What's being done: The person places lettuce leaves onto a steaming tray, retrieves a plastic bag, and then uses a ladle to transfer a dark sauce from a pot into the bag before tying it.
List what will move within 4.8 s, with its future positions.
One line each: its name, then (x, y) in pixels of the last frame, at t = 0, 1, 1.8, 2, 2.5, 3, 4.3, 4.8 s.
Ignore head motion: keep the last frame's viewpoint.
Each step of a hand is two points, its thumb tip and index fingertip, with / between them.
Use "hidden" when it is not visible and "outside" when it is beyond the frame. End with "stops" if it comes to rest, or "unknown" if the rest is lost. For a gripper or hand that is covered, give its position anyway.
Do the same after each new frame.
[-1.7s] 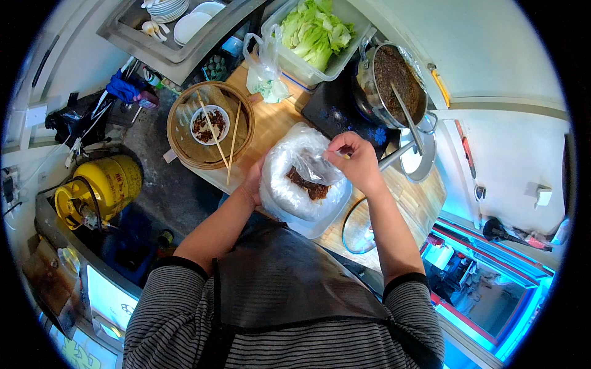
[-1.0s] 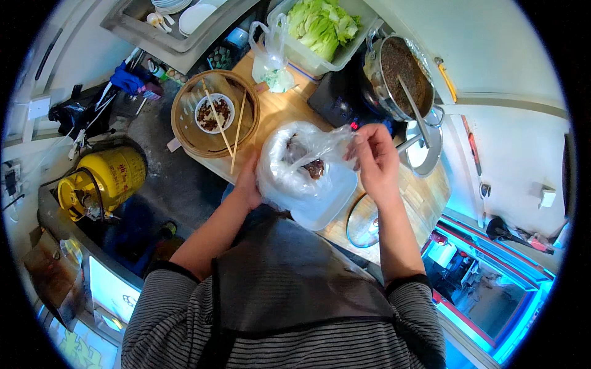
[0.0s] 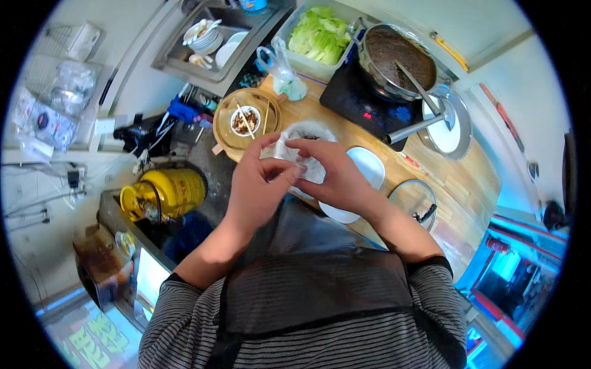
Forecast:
clear plastic sauce bag: (301, 159) (297, 206) (240, 283) (250, 276) (289, 258) (288, 222) (303, 180) (310, 162)
left hand: (297, 168)/(286, 145) (335, 194)/(338, 196) (278, 320)/(291, 316) (278, 310)/(286, 311) (315, 226)/(343, 213) (305, 209)/(302, 198) (280, 118)/(306, 130) (306, 140)/(328, 158)
right hand: (298, 183)/(294, 147) (496, 215)/(516, 168) (294, 312)/(288, 320) (314, 306)/(326, 321) (336, 296)/(300, 284) (331, 231)/(334, 228) (336, 189)/(335, 181) (321, 188)/(319, 180)

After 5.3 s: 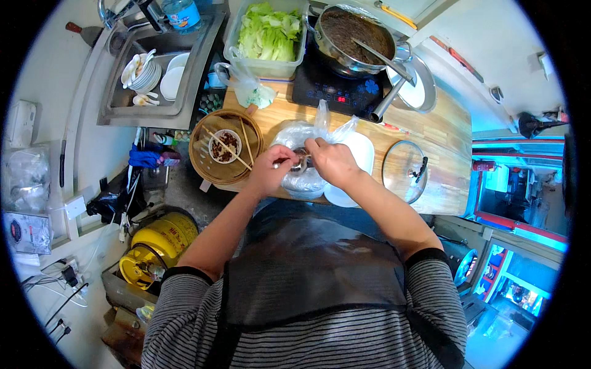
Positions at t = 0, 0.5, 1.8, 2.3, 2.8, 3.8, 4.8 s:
clear plastic sauce bag: (299, 161) (315, 153) (297, 150) (299, 146) (297, 157) (307, 151) (287, 166)
left hand: (293, 165)/(295, 159) (309, 155)/(308, 149) (295, 146)/(294, 144) (290, 170)/(297, 168) (295, 159)/(294, 152) (306, 158)/(308, 162) (297, 161)/(293, 163)
right hand: (318, 155)/(315, 147) (333, 151)/(332, 145) (309, 146)/(304, 134) (311, 154)/(307, 146) (307, 157)/(313, 154) (307, 164)/(314, 167) (301, 168)/(302, 166)

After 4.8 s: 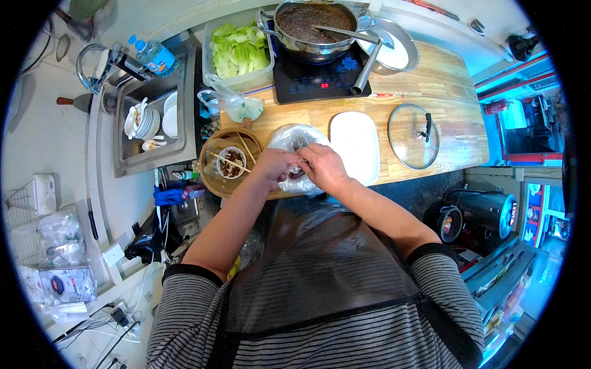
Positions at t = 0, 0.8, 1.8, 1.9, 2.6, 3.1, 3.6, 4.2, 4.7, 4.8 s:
white bowl lined with plastic bags: (298, 155) (298, 155) (298, 155) (298, 155) (298, 155) (294, 154) (315, 146) (286, 106) (301, 93) (304, 92)
clear plastic sauce bag: (295, 164) (303, 146) (282, 154) (277, 146) (277, 120) stops
clear plastic sauce bag: hidden hidden hidden hidden (306, 158) (294, 150) (315, 142) (284, 103) (299, 90) (302, 89)
long-handled metal ladle: (344, 32) (344, 32) (344, 32) (344, 32) hidden hidden hidden (343, 32) (317, 24) (322, 26)
left hand: (298, 156)/(295, 160) (305, 170)/(307, 175) (251, 138)/(266, 144) (240, 132)/(257, 137) (281, 174)/(288, 173) (285, 174)/(290, 184) (289, 185)/(271, 164) (278, 159)/(274, 132) (300, 139)/(296, 115) (303, 136)/(298, 113)
right hand: (304, 162)/(304, 159) (306, 162)/(299, 159) (292, 142)/(297, 141) (290, 133)/(296, 134) (371, 167)/(371, 162) (360, 175)/(361, 171) (351, 149)/(350, 149) (374, 43)/(374, 37) (324, 33)/(319, 26) (332, 35)/(327, 29)

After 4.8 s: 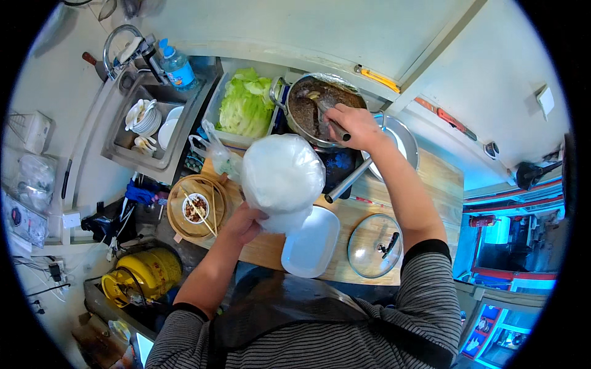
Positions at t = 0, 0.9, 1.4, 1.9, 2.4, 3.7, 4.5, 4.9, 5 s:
white bowl lined with plastic bags: (283, 177) (284, 168) (286, 167) (287, 168) (288, 167) (289, 165) (281, 169) stops
clear plastic sauce bag: (283, 173) (284, 164) (286, 163) (288, 163) (289, 159) (290, 158) (282, 162) stops
long-handled metal ladle: (329, 118) (355, 132) (357, 135) (326, 172) (340, 150) (355, 137) (318, 173) (345, 142) (351, 133)
left hand: (265, 218)/(271, 192) (277, 205)/(279, 183) (276, 204)/(280, 182) (280, 201)/(283, 179) (280, 200)/(283, 179) (279, 198)/(285, 181) (272, 201)/(276, 184) stops
right hand: (335, 130)/(332, 123) (397, 141)/(386, 139) (411, 148)/(398, 144) (378, 189)/(369, 184) (396, 185)/(385, 175) (418, 151)/(406, 147) (373, 211)/(370, 197) (403, 170)/(393, 163) (390, 161)/(385, 152)

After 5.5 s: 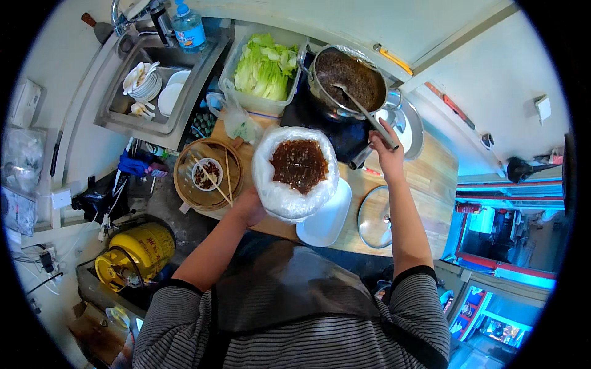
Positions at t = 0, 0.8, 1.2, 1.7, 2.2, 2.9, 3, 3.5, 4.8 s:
white bowl lined with plastic bags: (295, 172) (282, 213) (278, 210) (276, 206) (271, 216) stops
clear plastic sauce bag: (298, 166) (288, 209) (280, 210) (282, 207) (280, 208) (275, 211) (277, 211) (281, 212) (279, 256)
long-handled metal ladle: (364, 112) (372, 97) stops
left hand: (275, 186)/(281, 178) (269, 222)/(275, 217) (268, 215)/(274, 210) (256, 219)/(252, 213) (247, 227)/(247, 228) (259, 223)/(251, 229) (255, 223)/(249, 228) (265, 233)/(264, 234) (283, 242)/(287, 202)
right hand: (373, 138)/(374, 127) (310, 189)/(310, 186) (293, 210)/(291, 207) (291, 207)/(287, 204) (299, 181)/(301, 179) (309, 193)/(309, 192) (314, 193)/(316, 190) (314, 195)/(317, 187) (283, 241)/(285, 211)

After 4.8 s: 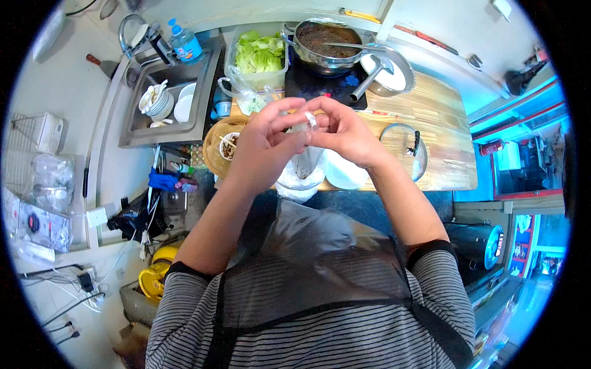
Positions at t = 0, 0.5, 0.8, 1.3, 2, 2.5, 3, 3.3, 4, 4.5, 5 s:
clear plastic sauce bag: (304, 155) (296, 140) (301, 122) (288, 157) (324, 140) (297, 177) (293, 118) (310, 158) (304, 170) (305, 157) (307, 149)
left hand: (301, 131)/(296, 103) (308, 179)/(314, 119) (324, 138)/(322, 155) (328, 161)/(347, 164) (319, 138)/(324, 125) (313, 167)/(321, 166) (304, 156)/(337, 157) (261, 119)/(301, 117) (276, 145)/(304, 146) (305, 159)/(302, 151) (300, 159)/(302, 155)
right hand: (303, 137)/(298, 115) (257, 92)/(232, 65) outside (348, 154)/(306, 141) (343, 124)/(329, 145) (345, 155)/(335, 143) (335, 119)/(336, 113) (351, 136)/(349, 133) (325, 162)/(323, 158) (310, 155)/(310, 149) (316, 153)/(318, 151)

